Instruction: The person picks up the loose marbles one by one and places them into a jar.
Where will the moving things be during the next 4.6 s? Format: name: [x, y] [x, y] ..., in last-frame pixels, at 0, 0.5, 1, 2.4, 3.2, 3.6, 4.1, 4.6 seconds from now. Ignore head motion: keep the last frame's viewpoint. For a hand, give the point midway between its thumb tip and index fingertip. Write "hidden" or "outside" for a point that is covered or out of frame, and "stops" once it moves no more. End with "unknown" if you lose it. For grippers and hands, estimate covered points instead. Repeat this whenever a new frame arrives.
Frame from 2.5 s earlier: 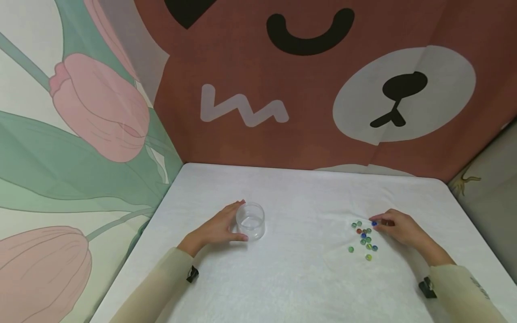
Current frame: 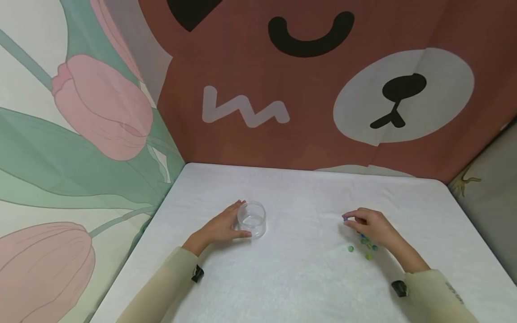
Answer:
dark blue marble: [346, 219] [339, 220] [330, 221] [305, 221] [288, 218] [279, 214] [267, 210] [259, 211]
right hand: [348, 221] [340, 223] [332, 225] [305, 223] [288, 221] [279, 217] [267, 213] [259, 214]

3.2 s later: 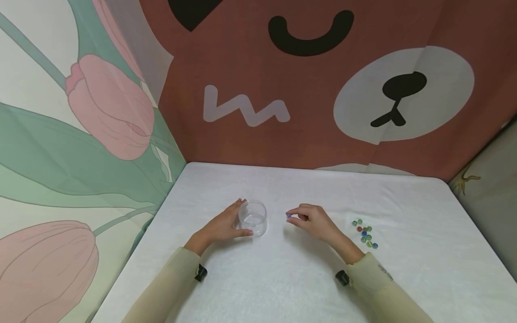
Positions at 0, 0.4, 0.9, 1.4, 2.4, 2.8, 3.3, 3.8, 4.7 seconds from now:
dark blue marble: [289, 216] [280, 212] [268, 208] [260, 210] hidden hidden hidden hidden hidden
right hand: [289, 219] [280, 215] [268, 211] [260, 212] [258, 210] [258, 209] [266, 209] [284, 209] [317, 214]

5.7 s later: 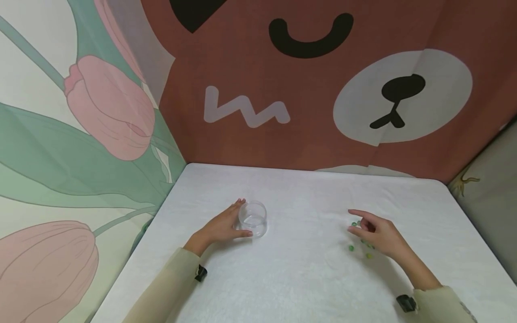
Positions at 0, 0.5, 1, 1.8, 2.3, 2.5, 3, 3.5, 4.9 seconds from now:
blue-green glass marble: [374, 247] [374, 247] [374, 247] [374, 247] [374, 247] [374, 247] [375, 246] [376, 244] [362, 235]
right hand: [351, 221] [367, 224] [374, 232] [376, 244] [375, 245] [375, 245] [376, 246] [377, 244] [362, 236]

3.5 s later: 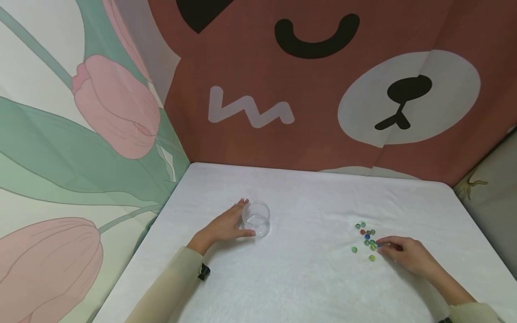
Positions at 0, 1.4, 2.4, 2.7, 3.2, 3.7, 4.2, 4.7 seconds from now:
blue-green glass marble: [380, 246] [366, 237] [342, 231] [334, 229] [317, 225] [300, 219] [283, 216] [268, 213]
right hand: [381, 246] [366, 238] [344, 232] [336, 231] [319, 228] [302, 222] [284, 217] [269, 214]

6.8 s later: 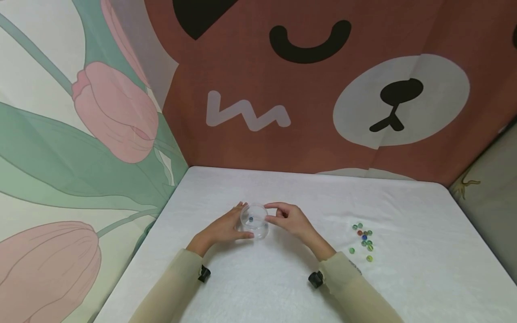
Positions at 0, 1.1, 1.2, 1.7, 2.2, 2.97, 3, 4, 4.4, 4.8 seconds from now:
right hand: [267, 213] [308, 217] [311, 217] [328, 218] [346, 221] [366, 224] [367, 224] [370, 234] stops

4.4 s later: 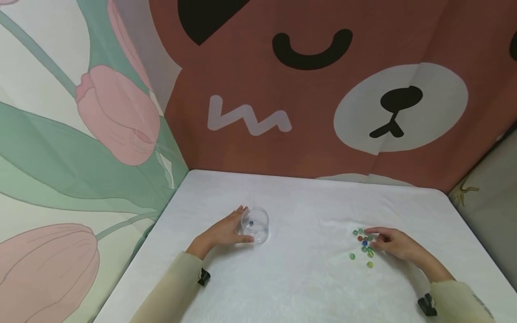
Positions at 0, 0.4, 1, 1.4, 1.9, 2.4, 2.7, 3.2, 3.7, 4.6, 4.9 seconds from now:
green glass marble: [371, 239] [371, 239] [371, 239] [371, 238] [372, 238] [369, 235] [366, 234] [358, 234] [340, 232] [310, 225] [300, 223]
right hand: [370, 239] [369, 240] [371, 240] [372, 239] [375, 238] [371, 235] [369, 235] [359, 235] [342, 232] [311, 226] [302, 224]

